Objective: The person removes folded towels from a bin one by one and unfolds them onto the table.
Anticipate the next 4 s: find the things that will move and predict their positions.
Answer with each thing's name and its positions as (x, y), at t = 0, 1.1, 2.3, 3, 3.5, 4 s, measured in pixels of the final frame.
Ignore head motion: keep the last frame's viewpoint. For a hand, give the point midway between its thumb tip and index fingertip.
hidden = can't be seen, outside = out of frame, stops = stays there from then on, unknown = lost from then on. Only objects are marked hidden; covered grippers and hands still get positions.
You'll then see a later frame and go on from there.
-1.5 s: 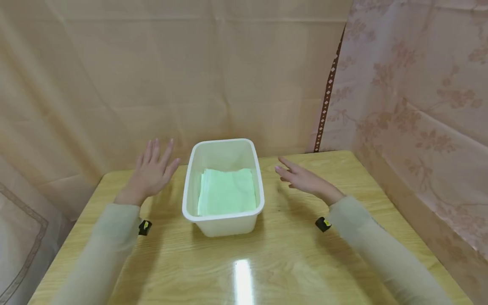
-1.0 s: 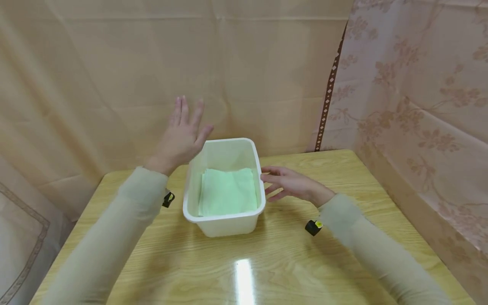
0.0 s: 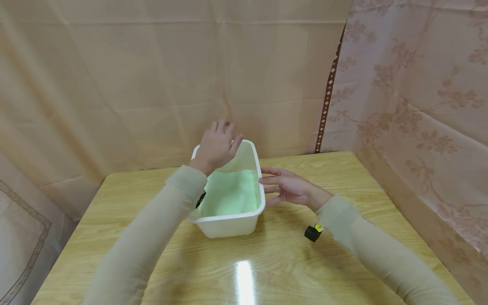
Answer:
light green towel: (229, 193) (229, 193) (229, 193) (229, 190) (229, 188) (226, 181)
left hand: (239, 131) (242, 165) (239, 172) (240, 166) (239, 164) (239, 159)

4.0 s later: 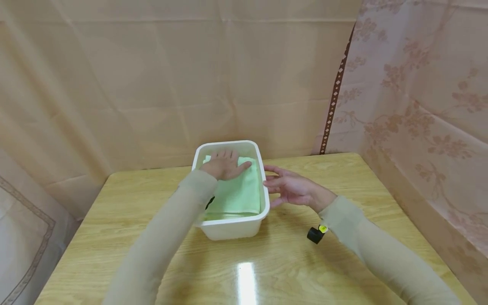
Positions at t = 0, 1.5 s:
light green towel: (232, 186) (231, 173)
left hand: (244, 162) (242, 149)

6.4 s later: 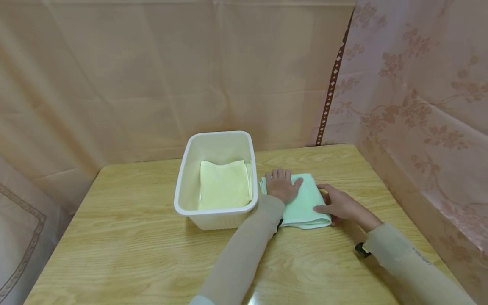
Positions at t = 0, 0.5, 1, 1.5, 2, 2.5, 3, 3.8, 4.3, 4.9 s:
light green towel: (297, 201) (298, 200) (297, 201) (297, 201) (296, 201) (294, 201) (294, 201) (295, 201) (297, 197) (306, 193)
left hand: (295, 176) (295, 175) (301, 176) (293, 215) (281, 215) (278, 212) (277, 208) (278, 205) (285, 196) (314, 189)
right hand: (315, 198) (315, 198) (321, 173) (291, 168) (273, 177) (272, 177) (268, 175) (268, 176) (277, 163) (306, 152)

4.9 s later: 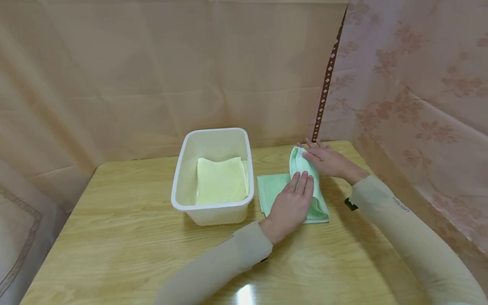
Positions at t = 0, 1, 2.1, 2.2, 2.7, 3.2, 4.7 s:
light green towel: (301, 190) (312, 196) (316, 198) stops
left hand: (310, 186) (352, 197) (300, 210) (302, 210) (298, 209) (299, 215) (291, 208)
right hand: (301, 149) (341, 163) (357, 187) (351, 186) (347, 186) (349, 187) (359, 207)

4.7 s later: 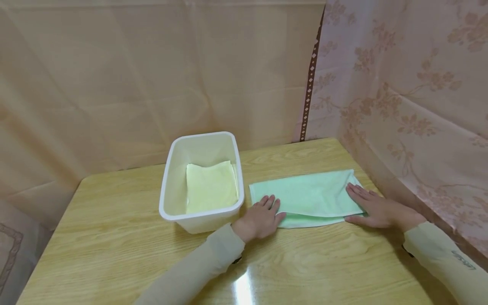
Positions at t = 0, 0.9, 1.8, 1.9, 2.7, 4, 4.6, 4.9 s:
light green towel: (308, 198) (308, 200) (314, 198) (315, 196) (311, 184) (305, 182) stops
left hand: (282, 208) (283, 209) (282, 179) (284, 173) (271, 148) (263, 157) (269, 167) (270, 167)
right hand: (349, 202) (351, 199) (339, 168) (337, 163) (329, 144) (327, 141) (319, 156) (319, 156)

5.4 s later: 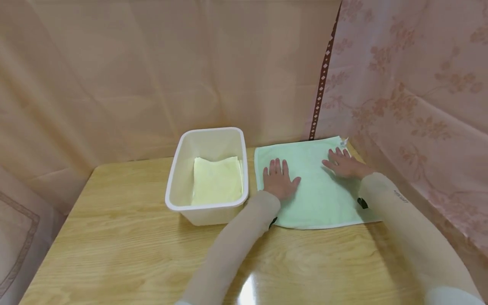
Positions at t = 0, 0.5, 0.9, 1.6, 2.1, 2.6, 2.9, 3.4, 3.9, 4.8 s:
left hand: (292, 169) (313, 223) (312, 220) (296, 205) (303, 206) (289, 224) (289, 221) (300, 213) (310, 214) (284, 188)
right hand: (327, 156) (330, 170) unknown

